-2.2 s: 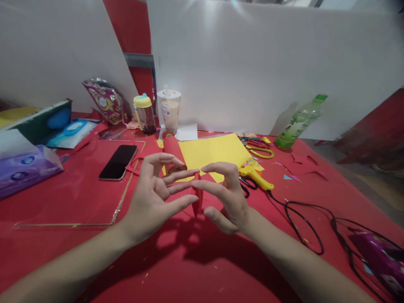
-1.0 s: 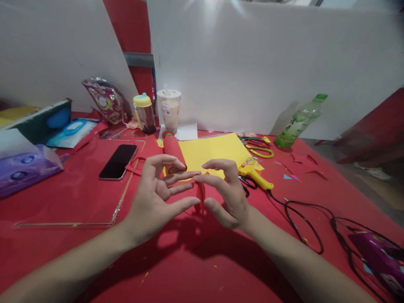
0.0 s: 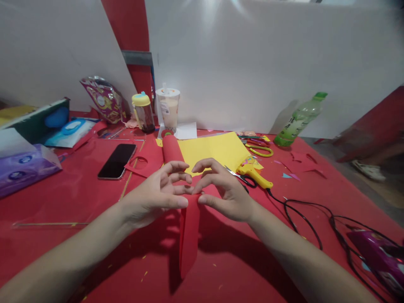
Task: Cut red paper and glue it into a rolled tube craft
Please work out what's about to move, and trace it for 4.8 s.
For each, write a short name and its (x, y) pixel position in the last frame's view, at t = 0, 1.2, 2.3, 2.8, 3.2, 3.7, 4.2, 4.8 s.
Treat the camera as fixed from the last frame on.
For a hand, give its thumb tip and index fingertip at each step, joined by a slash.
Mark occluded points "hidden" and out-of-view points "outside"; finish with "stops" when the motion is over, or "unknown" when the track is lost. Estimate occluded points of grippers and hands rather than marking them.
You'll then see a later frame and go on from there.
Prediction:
red paper strip with rounded end: (189, 229) (189, 230) (193, 185) (191, 183) (192, 184) (191, 185) (193, 187) (199, 172)
left hand: (190, 203)/(186, 169) (197, 202)/(189, 176) (195, 191)/(175, 166) (193, 193)/(176, 164) (191, 190)/(173, 162) (190, 188)/(172, 160) (177, 163)/(168, 160) (177, 161)/(184, 166)
right hand: (195, 199)/(196, 198) (194, 197)/(192, 200) (184, 204)/(192, 164) (190, 198)/(189, 167) (189, 198)/(186, 174) (190, 198)/(185, 173) (192, 205)/(180, 190) (216, 168)/(208, 165)

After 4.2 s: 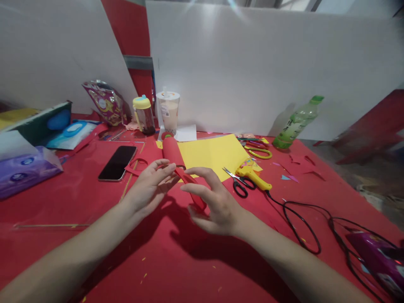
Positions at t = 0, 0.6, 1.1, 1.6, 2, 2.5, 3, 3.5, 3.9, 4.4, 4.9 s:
red paper strip with rounded end: (192, 189) (198, 174) (191, 186) (191, 186) (198, 171) (196, 167) (196, 167) (199, 173) (199, 180) (199, 179) (188, 189)
left hand: (177, 165)/(168, 162) (177, 163)/(183, 168) (190, 183)/(190, 188) (191, 183)/(187, 191) (189, 181)/(179, 175) (183, 174)/(177, 170) (178, 166)/(178, 165) (181, 176)/(179, 174) (182, 185)/(179, 189) (184, 178)/(184, 173) (192, 194)/(189, 179)
right hand: (192, 207)/(180, 192) (215, 170)/(207, 167) (203, 178)/(202, 168) (204, 176)/(204, 170) (215, 164)/(216, 163) (214, 165)/(216, 164) (216, 166)/(216, 164) (211, 165)/(218, 163) (211, 168)/(215, 166) (212, 167)/(215, 166) (196, 184)/(197, 182)

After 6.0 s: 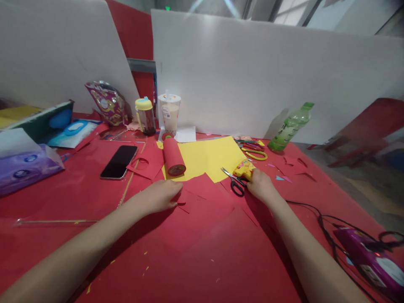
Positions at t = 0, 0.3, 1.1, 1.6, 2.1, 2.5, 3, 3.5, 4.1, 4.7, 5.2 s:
yellow hot glue gun: (245, 172) (249, 170) (222, 186) (216, 194) (213, 199) (213, 199) (213, 198) (214, 197) (214, 196) (232, 172) (233, 173)
left hand: (175, 199)/(175, 200) (171, 195)/(174, 199) (174, 191)/(176, 189) (173, 199)/(179, 194) (173, 202)/(180, 196) (173, 202)/(180, 195) (173, 202)/(180, 195) (173, 202)/(180, 196) (173, 202)/(180, 195) (171, 202)/(180, 196) (173, 202)/(177, 201)
right hand: (250, 181)/(251, 175) (256, 181)/(255, 173) (235, 210)/(226, 204) (224, 213)/(218, 210) (224, 218)/(219, 217) (223, 218)/(222, 218) (223, 217)/(223, 219) (223, 216)/(225, 219) (223, 214)/(215, 209) (233, 182)/(236, 170) (233, 181)/(237, 172)

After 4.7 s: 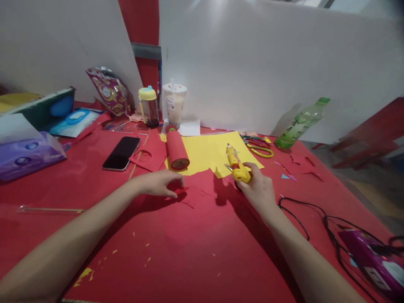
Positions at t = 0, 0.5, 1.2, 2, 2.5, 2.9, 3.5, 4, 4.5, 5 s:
red paper strip with rounded end: (182, 199) (183, 198) (183, 199) (181, 200) (179, 197) (178, 195) (191, 185) (207, 173) (204, 175) (193, 188)
yellow hot glue gun: (238, 167) (238, 169) (236, 170) (236, 170) (239, 169) (239, 168) (237, 173) (252, 176) stops
left hand: (174, 195)/(183, 190) (176, 196)/(180, 195) (183, 196)/(186, 201) (181, 201)/(184, 206) (169, 189)/(171, 189) (157, 189)/(169, 185) unknown
right hand: (238, 178)/(241, 166) (237, 177)/(242, 168) (235, 177)/(241, 169) (236, 177)/(240, 169) (241, 177)/(243, 167) (242, 178)/(244, 167) (236, 178)/(248, 174) (222, 175)/(224, 154) (212, 172)/(214, 153) (206, 177)/(207, 160)

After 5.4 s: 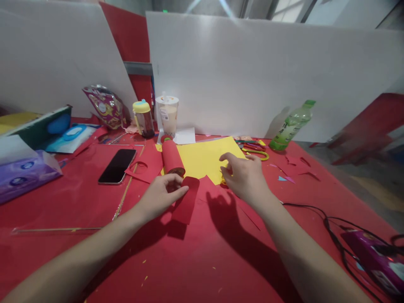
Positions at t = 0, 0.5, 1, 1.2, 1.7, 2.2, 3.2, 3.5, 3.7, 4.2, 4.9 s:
red paper strip with rounded end: (186, 200) (191, 202) (197, 196) (197, 196) (192, 202) (189, 199) (208, 166) (208, 170) stops
red paper strip: hidden hidden hidden hidden hidden hidden (184, 213) (184, 213) (186, 215) (189, 213) (192, 228)
left hand: (189, 188)/(182, 190) (190, 191)/(187, 196) (192, 197)/(193, 199) (191, 197)/(192, 201) (188, 190)/(187, 193) (187, 184)/(184, 187) (185, 195)/(184, 196) unknown
right hand: (225, 168)/(218, 165) (202, 189)/(202, 189) (199, 197)/(199, 198) (201, 198)/(201, 199) (203, 193)/(203, 190) (199, 186)/(200, 188) (219, 173)/(216, 175) (215, 187)/(214, 183) (214, 200)/(210, 194) stops

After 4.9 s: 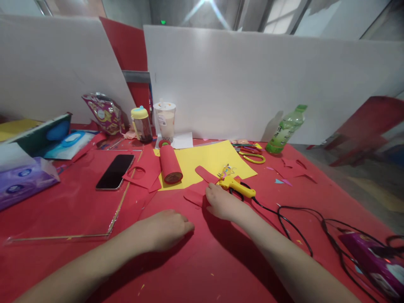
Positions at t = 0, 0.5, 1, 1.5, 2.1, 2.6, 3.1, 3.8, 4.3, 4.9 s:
red paper strip with rounded end: (194, 197) (192, 202) (193, 190) (208, 196) (203, 194) (187, 216) (191, 225) (196, 212) (182, 220) (177, 217)
red paper strip: (189, 233) (188, 225) (184, 223) (185, 221) (183, 209) (184, 217) (188, 224) (190, 210) (177, 219) (171, 216)
left hand: (182, 230)/(182, 238) (184, 225)/(183, 231) (179, 215)/(180, 210) (181, 223)/(179, 214) (183, 204)/(177, 208) (190, 198)/(187, 201) (192, 199)/(191, 206) (193, 196)/(190, 204) (186, 195)/(188, 194) (181, 195)/(186, 197)
right hand: (212, 204)/(209, 199) (212, 203)/(205, 203) (213, 190)/(206, 192) (213, 186)/(204, 192) (210, 189)/(199, 189) (198, 192)/(195, 195) (195, 194)/(194, 198) (194, 193)/(193, 201) (196, 193)/(191, 199) (190, 196)/(188, 198)

